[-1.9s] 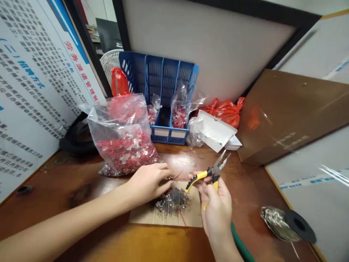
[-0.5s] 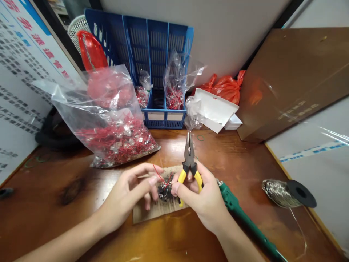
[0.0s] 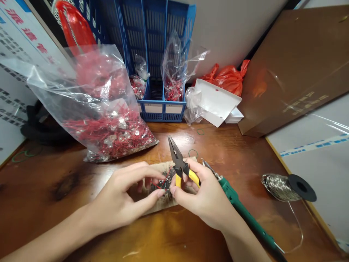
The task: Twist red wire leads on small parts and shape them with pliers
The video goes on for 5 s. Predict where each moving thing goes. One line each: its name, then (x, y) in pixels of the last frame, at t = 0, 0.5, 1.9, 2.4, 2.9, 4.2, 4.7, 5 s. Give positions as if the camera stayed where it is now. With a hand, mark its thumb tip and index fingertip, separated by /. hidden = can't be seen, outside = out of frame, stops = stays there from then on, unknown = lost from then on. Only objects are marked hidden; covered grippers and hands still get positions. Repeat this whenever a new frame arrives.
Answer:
yellow-handled long-nose pliers: (181, 166) (199, 157) hidden (168, 176) (168, 177) (174, 185) (149, 215) (146, 218)
small metal part with red wire lead: (159, 186) (144, 176) (124, 164) (125, 166) (126, 167) (160, 174) (154, 190) (150, 200)
left hand: (159, 189)/(164, 184) (157, 176)/(153, 184) (139, 156)/(137, 169) (138, 160)/(135, 172) (139, 161)/(135, 172) (109, 188)/(149, 160) outside/(177, 221) (148, 245)/(169, 233)
right hand: (170, 188)/(176, 183) (179, 173)/(186, 176) unknown

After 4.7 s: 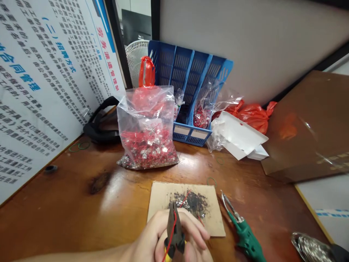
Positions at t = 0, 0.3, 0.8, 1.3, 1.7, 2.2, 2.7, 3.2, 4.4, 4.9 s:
yellow-handled long-nose pliers: (176, 236) (173, 237) (169, 233) (174, 227) (171, 236) (174, 227) (183, 211) (191, 197) (200, 199) (193, 197)
small metal part with red wire lead: (173, 210) (167, 219) (158, 237) (159, 221) (157, 240) (162, 226) (163, 204) (165, 178) (184, 175) (180, 170)
left hand: outside/(200, 253) outside (186, 259)/outside outside/(185, 253) (183, 255)/(184, 259) (196, 248)/outside (166, 229)/(172, 192) (176, 180)/(175, 181) (182, 193)/(178, 184) (187, 203)/(185, 195)

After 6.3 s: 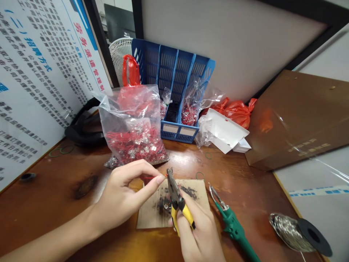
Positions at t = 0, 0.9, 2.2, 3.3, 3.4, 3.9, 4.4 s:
small metal part with red wire lead: (154, 177) (157, 181) (157, 187) (159, 194) stops
left hand: (159, 176)/(161, 184) (158, 181)/(161, 188) (158, 187)/(162, 195) (163, 194)/(166, 202) (164, 195)/(167, 203) (162, 190)/(164, 199) (162, 192)/(164, 200)
right hand: (179, 214)/(171, 191) (175, 207)/(167, 194) (179, 222)/(166, 189) (176, 219)/(167, 190) (177, 219)/(168, 191) (177, 219)/(167, 193) (177, 219)/(166, 198)

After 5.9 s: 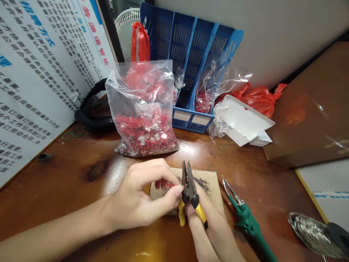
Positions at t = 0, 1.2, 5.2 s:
yellow-handled long-nose pliers: (189, 194) (192, 196) (178, 219)
small metal part with red wire lead: (170, 185) (173, 187) (159, 224)
right hand: (188, 207)/(181, 171) (173, 218)/(171, 195) (160, 251)/(163, 234)

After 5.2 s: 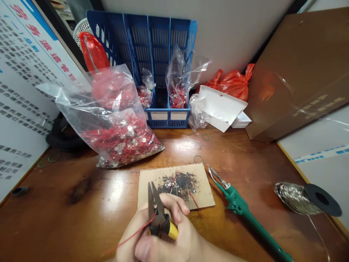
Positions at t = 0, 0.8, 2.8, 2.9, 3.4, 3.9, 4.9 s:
yellow-handled long-nose pliers: (159, 221) (175, 184) hidden (180, 186) (172, 192) (173, 192) (173, 195)
small metal part with red wire lead: (139, 230) (162, 176) (157, 183) (155, 182) (147, 176) (147, 179) (141, 195)
right hand: (133, 258)/(148, 238) (160, 199)/(158, 196) unknown

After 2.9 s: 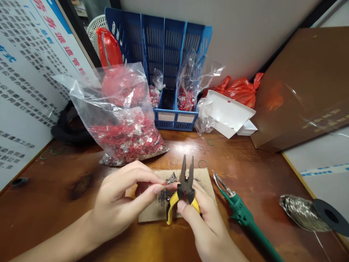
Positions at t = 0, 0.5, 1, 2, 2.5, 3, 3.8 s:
yellow-handled long-nose pliers: (185, 190) (178, 196) (179, 196) (178, 199) (177, 200) (176, 201) (176, 203)
small metal part with red wire lead: (164, 184) (156, 177) (156, 181) (148, 197) (142, 208) (146, 209) (148, 203)
left hand: (158, 183)/(164, 186) (151, 177)/(156, 180) (155, 180)/(161, 184) (157, 190)/(156, 201) (153, 198)/(150, 207) (155, 199)/(155, 208) (158, 196)/(157, 208)
right hand: (178, 200)/(169, 184) (170, 204)/(164, 185) (170, 211)/(166, 184) (174, 210)/(167, 180) unknown

